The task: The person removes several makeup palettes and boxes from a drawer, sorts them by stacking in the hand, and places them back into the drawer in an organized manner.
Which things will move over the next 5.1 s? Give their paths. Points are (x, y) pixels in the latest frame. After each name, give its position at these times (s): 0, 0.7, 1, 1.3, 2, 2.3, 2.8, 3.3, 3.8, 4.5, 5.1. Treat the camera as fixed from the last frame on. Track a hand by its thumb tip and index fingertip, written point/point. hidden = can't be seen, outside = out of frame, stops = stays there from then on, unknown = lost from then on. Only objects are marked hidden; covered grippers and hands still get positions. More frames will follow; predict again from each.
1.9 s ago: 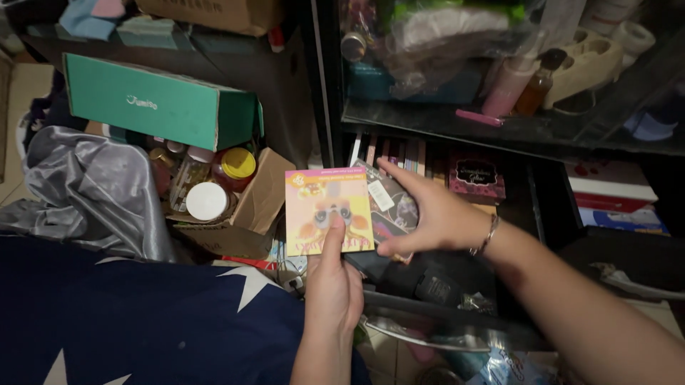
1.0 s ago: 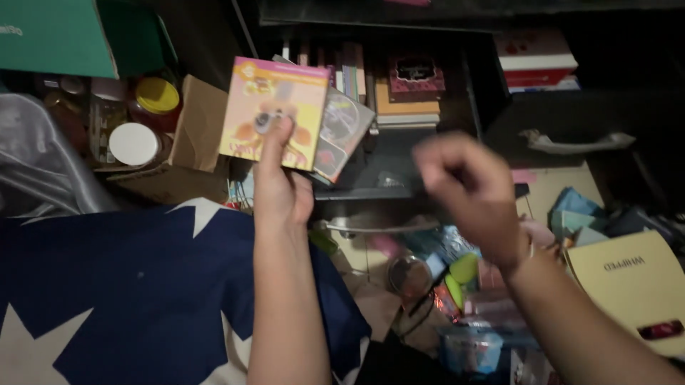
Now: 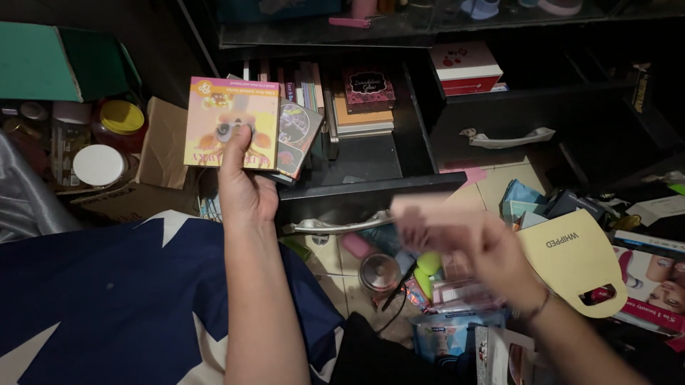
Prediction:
yellow and pink cartoon deer palette: (232, 123) (222, 117) (199, 127) (204, 122) (230, 92) (218, 101) (274, 94) (315, 50) (354, 119) (354, 98) (365, 89)
dark illustrated box with barcode sticker: (296, 136) hidden hidden hidden hidden hidden hidden (299, 102) (174, 114) (188, 112) (190, 114)
pink NYRIA palette: (433, 216) (282, 130) (258, 129) (258, 134) (285, 122) (277, 128) (317, 146) (320, 156) (238, 129) (251, 127) (254, 127)
left hand: (242, 125)/(240, 118) (251, 122)/(240, 118) (225, 123)/(232, 119) (225, 122)/(237, 118) (255, 91)/(269, 101) (237, 108)/(259, 104) (283, 115)/(297, 109) (293, 121)/(291, 112) (190, 116)/(182, 129) (203, 109)/(198, 127) (205, 106)/(200, 125)
right hand: (444, 238)/(463, 244) (306, 115)/(309, 96) (377, 161)/(378, 159) (377, 172)/(379, 165) (315, 88)/(320, 107) (297, 65)/(285, 103) (298, 83)/(279, 76) (325, 18)/(320, 32) (366, 89)/(359, 102) (357, 106)/(359, 78) (366, 109)/(365, 89)

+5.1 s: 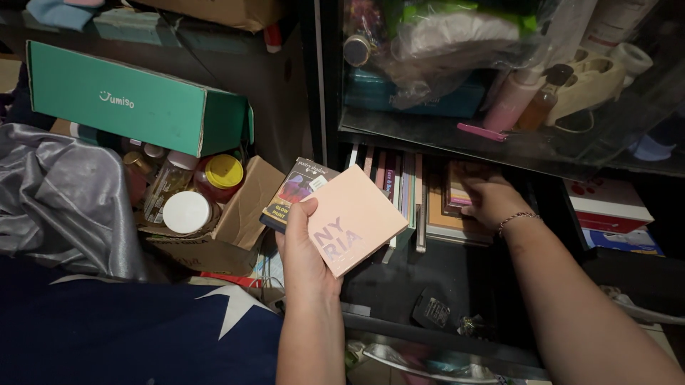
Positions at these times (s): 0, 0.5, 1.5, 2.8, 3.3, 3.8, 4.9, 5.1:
yellow and pink cartoon deer palette: (462, 187) (459, 183) hidden (476, 178) stops
dark illustrated box with barcode sticker: (296, 194) (306, 193) (355, 213) (405, 228) (410, 240) (457, 209) (462, 186) (459, 188)
pink NYRIA palette: (353, 219) (364, 221) (419, 190) (368, 197) (376, 206) (326, 203) (335, 202) (334, 200)
flat black palette: hidden hidden (314, 188) hidden (331, 175) (331, 205) (339, 204) (339, 203)
left hand: (316, 194)/(299, 202) (333, 198)/(305, 208) (344, 186)/(303, 191) (322, 189)/(315, 173) (343, 189)/(345, 176) (288, 188)/(302, 185) (293, 196)/(308, 192) (293, 196)/(309, 194)
right hand: (461, 210)/(463, 188) (449, 196)/(456, 179) (428, 156)/(414, 159) (419, 196)/(389, 172) (413, 195)/(402, 195) (464, 196)/(464, 207) (466, 221)/(468, 170) (460, 216)/(454, 169)

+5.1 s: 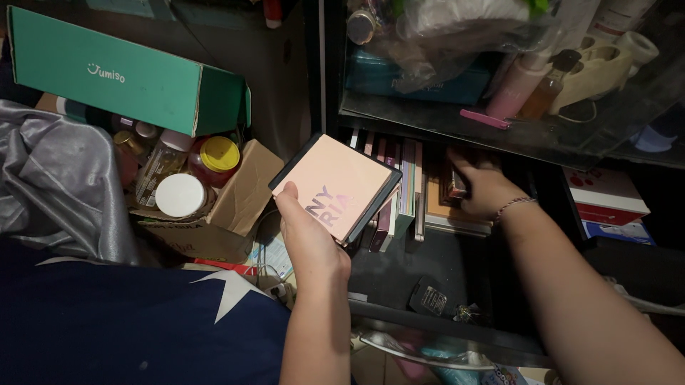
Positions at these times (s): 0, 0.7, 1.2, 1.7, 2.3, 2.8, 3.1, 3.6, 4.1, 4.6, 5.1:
dark illustrated box with barcode sticker: (457, 180) (462, 176) (456, 182) (457, 234) (457, 231) (465, 184) (460, 181) (463, 178) (446, 179) (457, 218) (472, 247)
right hand: (457, 207)/(452, 160) (444, 191)/(484, 170) (446, 180)/(450, 195) (467, 254)/(451, 221) (460, 268)/(450, 222) (454, 181)/(491, 173) (456, 195)/(463, 168) (471, 213)/(472, 163) (445, 190)/(431, 166) (475, 217)/(457, 201) (473, 251)/(440, 201)

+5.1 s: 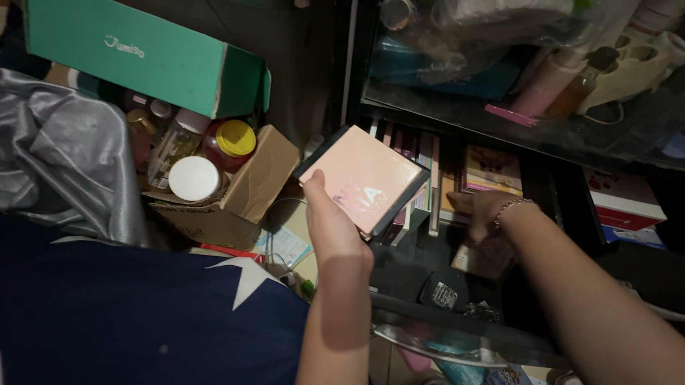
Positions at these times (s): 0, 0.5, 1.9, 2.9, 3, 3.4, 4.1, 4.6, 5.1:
dark illustrated box with barcode sticker: (482, 244) (484, 211) (381, 175) (355, 182) (354, 181) (354, 181) (360, 220) (351, 214) (361, 219)
pink NYRIA palette: (361, 180) (369, 180) (393, 233) (301, 195) (301, 194) (302, 194) (324, 189) (309, 192) (314, 197)
flat black palette: (364, 183) (371, 183) (442, 202) (410, 202) (410, 201) (409, 202) (404, 234) (410, 215) (417, 219)
pink CmaaDU palette: hidden hidden (421, 161) (489, 181) (499, 179) (484, 170) (391, 179) (371, 173) (379, 177)
left hand: (319, 163)/(326, 173) (326, 172)/(335, 168) (359, 167)/(361, 172) (331, 173)/(327, 171) (329, 173)/(325, 173) (332, 169)/(321, 182) (371, 155)/(336, 165) (352, 158)/(320, 167) (358, 162)/(321, 172)
right hand: (483, 248)/(451, 196) (492, 216)/(475, 194) (437, 174)/(405, 172) (514, 189)/(507, 189) (518, 184)/(513, 186) (503, 176)/(497, 175) (463, 140)/(424, 155) (458, 208)/(453, 187) (456, 207)/(463, 181)

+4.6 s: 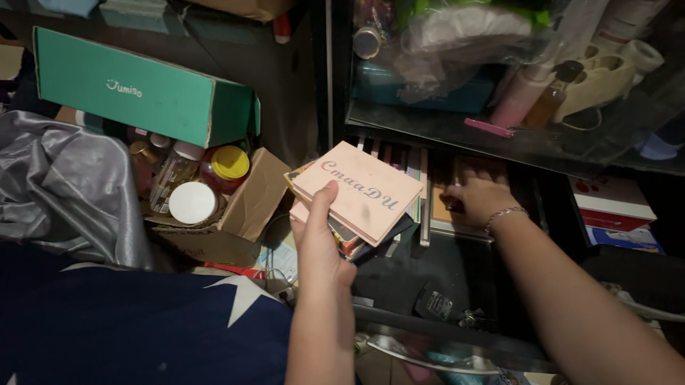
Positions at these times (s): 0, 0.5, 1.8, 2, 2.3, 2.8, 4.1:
yellow and pink cartoon deer palette: (479, 169) (463, 178) hidden hidden (482, 177) (482, 180) (476, 261)
right hand: (452, 216)/(446, 196) (449, 216)/(456, 189) (443, 200)/(446, 203) (440, 205)/(444, 204) (457, 224)/(447, 206) (468, 230)/(449, 212) (435, 227)/(454, 199)

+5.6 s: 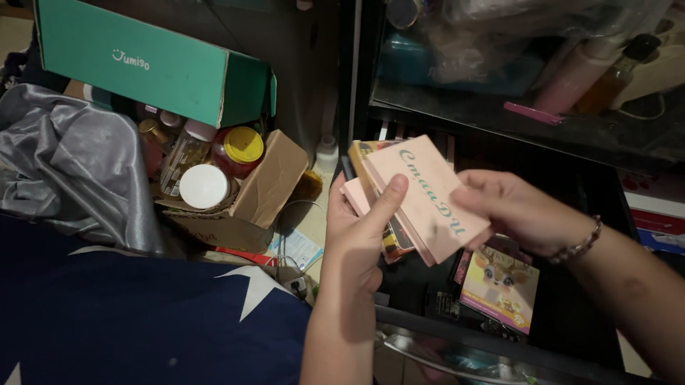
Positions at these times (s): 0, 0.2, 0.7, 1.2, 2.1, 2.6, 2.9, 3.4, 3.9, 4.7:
dark illustrated box with barcode sticker: (383, 203) (397, 206) (380, 186) (381, 188) (400, 192) (421, 180) (405, 191) (350, 179) stops
pink NYRIA palette: (356, 197) (363, 199) (332, 198) (332, 199) (355, 196) (377, 210) (388, 234) (307, 200) stops
flat black palette: (348, 169) (358, 171) (413, 228) (414, 232) (340, 170) (349, 167) (355, 170) (397, 211) (402, 212) (402, 214)
pink CmaaDU palette: (426, 199) (455, 191) (505, 199) (492, 190) (514, 186) stops
left hand: (400, 180)/(372, 163) (408, 187)/(387, 171) (370, 179)/(348, 169) (382, 176)/(340, 172) (403, 181)/(357, 165) (370, 176)/(349, 169) (377, 168)/(363, 174) (335, 180)/(331, 181) (341, 176)/(333, 174) (344, 177)/(336, 178)
right hand: (454, 200)/(442, 206) (476, 190)/(452, 194) (511, 216)/(520, 186) (478, 235)/(463, 208) (418, 180)/(417, 170) (439, 173)/(428, 173) (447, 167)/(425, 171) (447, 198)/(450, 166) (450, 189)/(450, 169) (456, 175)/(452, 174)

